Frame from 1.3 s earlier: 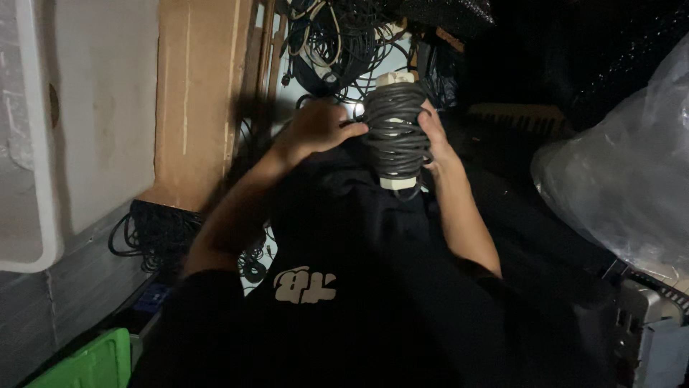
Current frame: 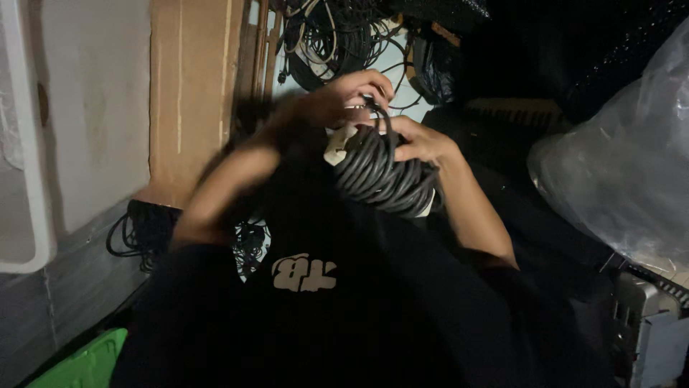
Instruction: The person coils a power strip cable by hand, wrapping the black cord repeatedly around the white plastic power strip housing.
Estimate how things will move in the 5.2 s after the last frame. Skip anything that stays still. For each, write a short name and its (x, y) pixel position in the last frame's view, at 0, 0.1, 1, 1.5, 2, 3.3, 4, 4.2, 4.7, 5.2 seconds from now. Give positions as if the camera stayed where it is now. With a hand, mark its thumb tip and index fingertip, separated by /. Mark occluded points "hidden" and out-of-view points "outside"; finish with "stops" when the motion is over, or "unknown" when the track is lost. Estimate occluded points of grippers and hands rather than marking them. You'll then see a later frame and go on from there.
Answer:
white power strip with coiled black cord: (381, 170) (387, 163) (339, 89) (295, 87) (285, 84) (264, 61) (321, 141) (274, 83) (348, 155) (236, 10)
left hand: (375, 121)/(392, 98) (353, 112)/(369, 86) (327, 147)/(291, 74) (295, 123)/(262, 71) (264, 142)/(239, 77) (248, 91)/(221, 48) (292, 162)/(308, 110) (264, 113)/(238, 62) (314, 154)/(304, 116) (224, 41)/outside
right hand: (395, 161)/(360, 129) (408, 158)/(372, 119) (356, 100)/(388, 72) (320, 164)/(328, 148) (332, 108)/(333, 104) (312, 111)/(305, 55) (351, 25)/(373, 33) (336, 145)/(344, 129) (332, 46)/(358, 63) (350, 128)/(351, 149)

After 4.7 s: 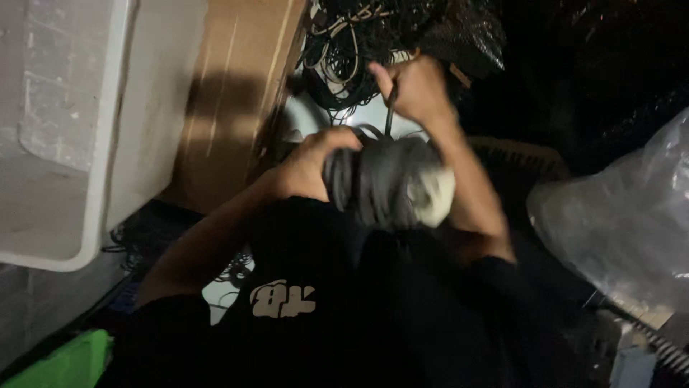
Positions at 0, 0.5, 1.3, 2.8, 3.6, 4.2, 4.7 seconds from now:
white power strip with coiled black cord: (385, 181) (308, 32) (364, 164) (281, 94) (304, 130) (310, 152) (97, 127)
left hand: (358, 178)/(361, 144) (295, 61)/(261, 9) (318, 182)/(345, 135) (275, 139)/(244, 103) (313, 179)/(256, 150) (314, 226)/(228, 211) (160, 220)/outside
right hand: (378, 71)/(399, 90) (391, 155)/(387, 174) (385, 105)/(406, 92) (356, 147)/(348, 139) (342, 157)/(333, 142) (384, 163)/(348, 119) (179, 60)/(141, 51)

